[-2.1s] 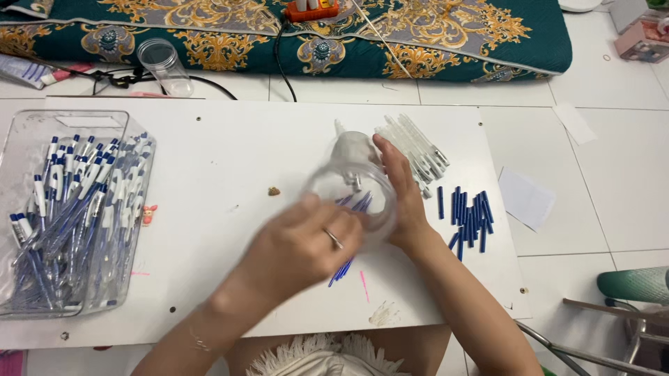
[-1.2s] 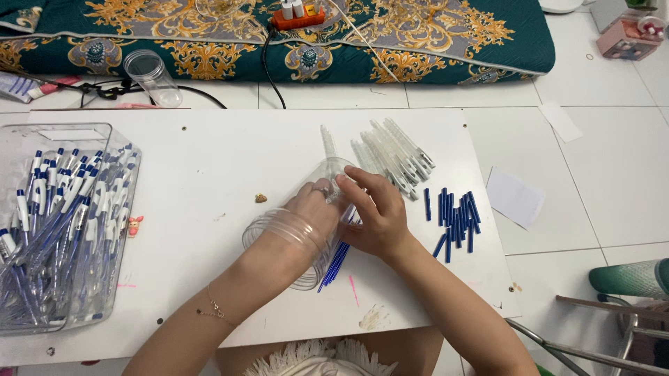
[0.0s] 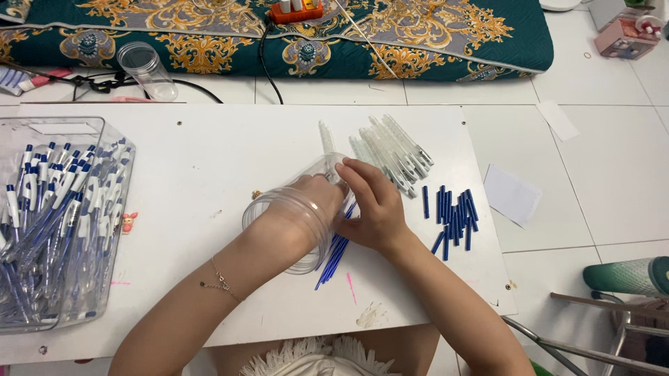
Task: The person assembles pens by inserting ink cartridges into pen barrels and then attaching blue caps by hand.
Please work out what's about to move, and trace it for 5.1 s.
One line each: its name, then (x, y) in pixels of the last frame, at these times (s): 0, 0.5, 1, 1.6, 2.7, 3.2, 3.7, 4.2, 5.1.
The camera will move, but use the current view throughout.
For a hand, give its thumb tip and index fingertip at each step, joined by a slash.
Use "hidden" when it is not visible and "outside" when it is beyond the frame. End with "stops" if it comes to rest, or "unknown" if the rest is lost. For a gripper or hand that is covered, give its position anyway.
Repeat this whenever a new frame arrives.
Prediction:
large clear plastic jar: (303, 212) (314, 196) (361, 151) (483, 105) (467, 113) stops
left hand: (327, 206)/(322, 208) (310, 211)/(320, 213) (312, 162)/(327, 158) (342, 216)/(352, 215) (351, 211)/(356, 206) (337, 207)/(342, 203) (330, 200)/(336, 195) (332, 196)/(335, 190) (320, 199)/(324, 198)
right hand: (336, 204)/(336, 165) (326, 197)/(346, 154) (359, 164)/(399, 125) (442, 132)/(494, 124) (430, 159)/(448, 154) (361, 202)/(357, 199) (350, 204)/(345, 193) (342, 194)/(337, 190) (348, 201)/(347, 199)

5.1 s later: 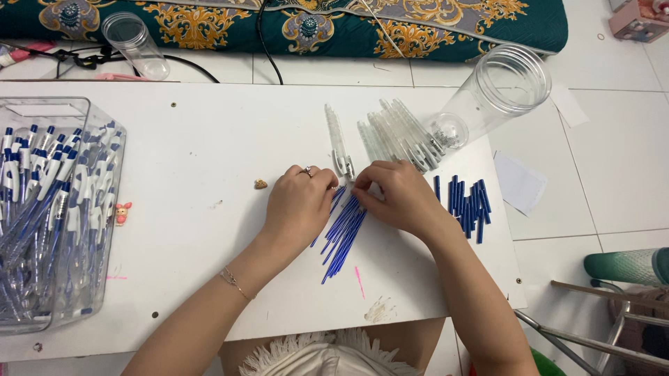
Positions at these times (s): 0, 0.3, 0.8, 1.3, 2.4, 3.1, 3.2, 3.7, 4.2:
clear pen barrel with white clip: (340, 140) (340, 140) (340, 140) (340, 140) (347, 140) (396, 131) (395, 135) (351, 154) (305, 164)
thin blue ink cartridge: hidden hidden (325, 195) (333, 191) (334, 176) (337, 172) (337, 172) (356, 215) hidden
left hand: (328, 189)/(332, 187) (313, 192)/(311, 190) (308, 208)/(303, 204) (305, 209)/(308, 195) (313, 190)/(331, 180) (322, 182)/(338, 177) (322, 182)/(339, 176) (351, 191)/(365, 173) (324, 162)/(330, 154)
right hand: (358, 191)/(357, 189) (369, 179)/(370, 176) (363, 176)/(354, 172) (358, 184)/(347, 180) (361, 170)/(364, 163) (373, 156)/(369, 152) (369, 155)/(365, 148) (355, 174)/(346, 166) (439, 186)/(449, 183)

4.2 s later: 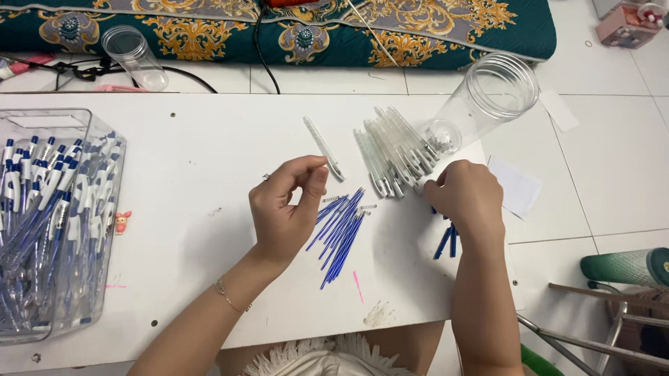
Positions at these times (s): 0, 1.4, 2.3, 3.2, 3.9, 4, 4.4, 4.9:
clear pen barrel with white clip: (303, 171) (315, 180) (314, 176) (318, 185) (322, 191) stops
blue tubular pen cap: (435, 203) (361, 180) (371, 163) (388, 167) (377, 178) (377, 175) (368, 179) (357, 185)
left hand: (321, 169)/(327, 162) (331, 174)/(330, 171) (331, 172)/(331, 164) (342, 183)/(341, 178) (346, 189)/(346, 182) stops
right hand: (435, 191)/(444, 188) (358, 191)/(369, 161) (372, 172)/(372, 157) (389, 169)/(386, 161) (368, 182)/(376, 162) (371, 182)/(392, 153) (392, 171)/(376, 169) (369, 184)/(354, 173)

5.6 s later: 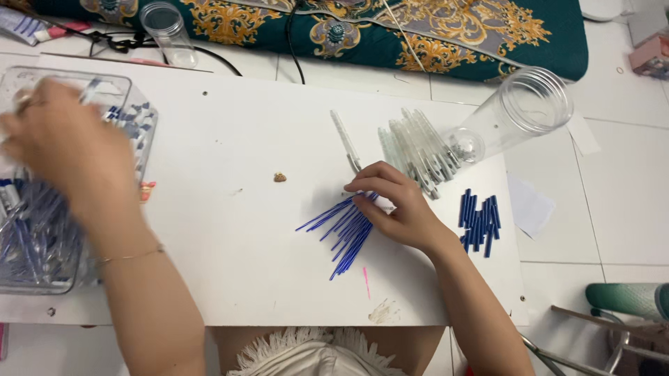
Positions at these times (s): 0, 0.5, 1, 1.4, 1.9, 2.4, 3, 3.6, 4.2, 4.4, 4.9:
clear pen barrel with white clip: (345, 142) (345, 142) (345, 142) (345, 142) (345, 142) (345, 142) (345, 142) (345, 142) (336, 147) (345, 154) (372, 176)
thin blue ink cartridge: (324, 214) (324, 214) (338, 208) (337, 196) (340, 199) (341, 187) (340, 175) (351, 155) (349, 160) (352, 161) (367, 158)
left hand: (86, 127)/(72, 100) (227, 117)/(235, 120) (325, 205)/(324, 220) (321, 197)/(318, 208) (319, 211)/(318, 209) (320, 194)/(322, 198) (321, 183)/(327, 186) (345, 170)/(366, 160) (347, 184)/(355, 176) (353, 190)/(350, 180) (379, 189)/(368, 185)
right hand: (358, 197)/(346, 191) (368, 195)/(361, 185) (355, 195)/(356, 193) (376, 176)/(371, 177) (369, 178)/(364, 180) (375, 182)/(367, 171) (377, 192)/(373, 191) (384, 197)/(380, 190) (389, 175)/(382, 170) (389, 173)/(381, 167) (389, 157)/(381, 158)

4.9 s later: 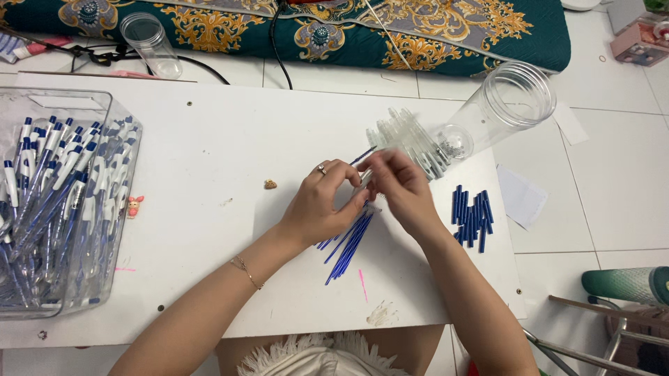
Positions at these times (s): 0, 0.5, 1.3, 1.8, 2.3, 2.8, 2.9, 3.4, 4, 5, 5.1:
clear pen barrel with white clip: (355, 181) (434, 138) (348, 155) (337, 157) (342, 175) (332, 173) (332, 173) (319, 174) (316, 171) (334, 171) (336, 171)
thin blue ink cartridge: (352, 162) (360, 174) (339, 190) hidden hidden hidden hidden hidden hidden hidden hidden
blue tubular pen cap: hidden hidden hidden (453, 202) (446, 152) (387, 170) (387, 170) (376, 185) (363, 184) (378, 169) (380, 168)
left hand: (366, 192)/(355, 189) (369, 201)/(357, 199) (339, 170)/(360, 153) (350, 180)/(365, 164) (361, 183)/(362, 173) (356, 175)/(353, 168) (355, 175)/(352, 168) (347, 171)/(336, 184) (347, 168)/(334, 181) (352, 176)/(342, 168) (347, 172)/(342, 170)
right hand: (374, 160)/(367, 161) (418, 144)/(408, 139) (432, 181)/(444, 201) (460, 209)/(468, 205) (446, 161)/(443, 155) (381, 170)/(387, 165) (380, 169)/(387, 167) (364, 179)/(371, 188) (363, 185)/(364, 183) (386, 167)/(382, 168) (388, 167)/(385, 167)

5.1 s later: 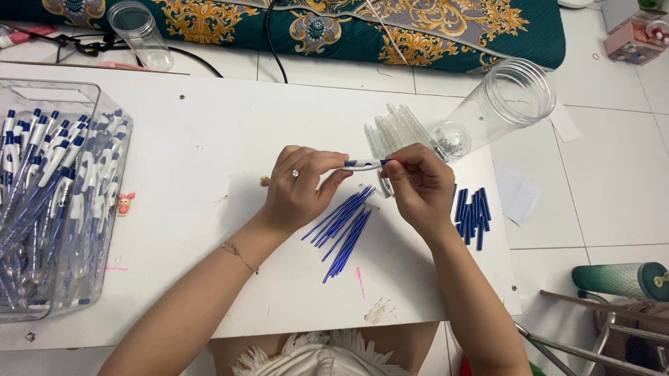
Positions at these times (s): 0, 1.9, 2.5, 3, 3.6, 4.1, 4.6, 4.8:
thin blue ink cartridge: (327, 216) (327, 216) (327, 216) (336, 201) (334, 204) (333, 201) (331, 189) (334, 191)
left hand: (349, 167)/(343, 164) (18, 127)/(23, 158) (319, 225)/(318, 213) (314, 207)/(317, 209) (323, 216)/(321, 206) (320, 208)/(320, 206) (318, 190)/(317, 197) (318, 193)/(317, 198)
right hand: (390, 161)/(386, 162) (369, 183)/(367, 183) (374, 179)/(372, 181) (373, 180)/(370, 181) (374, 178)/(370, 179) (374, 180)/(371, 180) (375, 174)/(371, 175) (373, 175)/(369, 175)

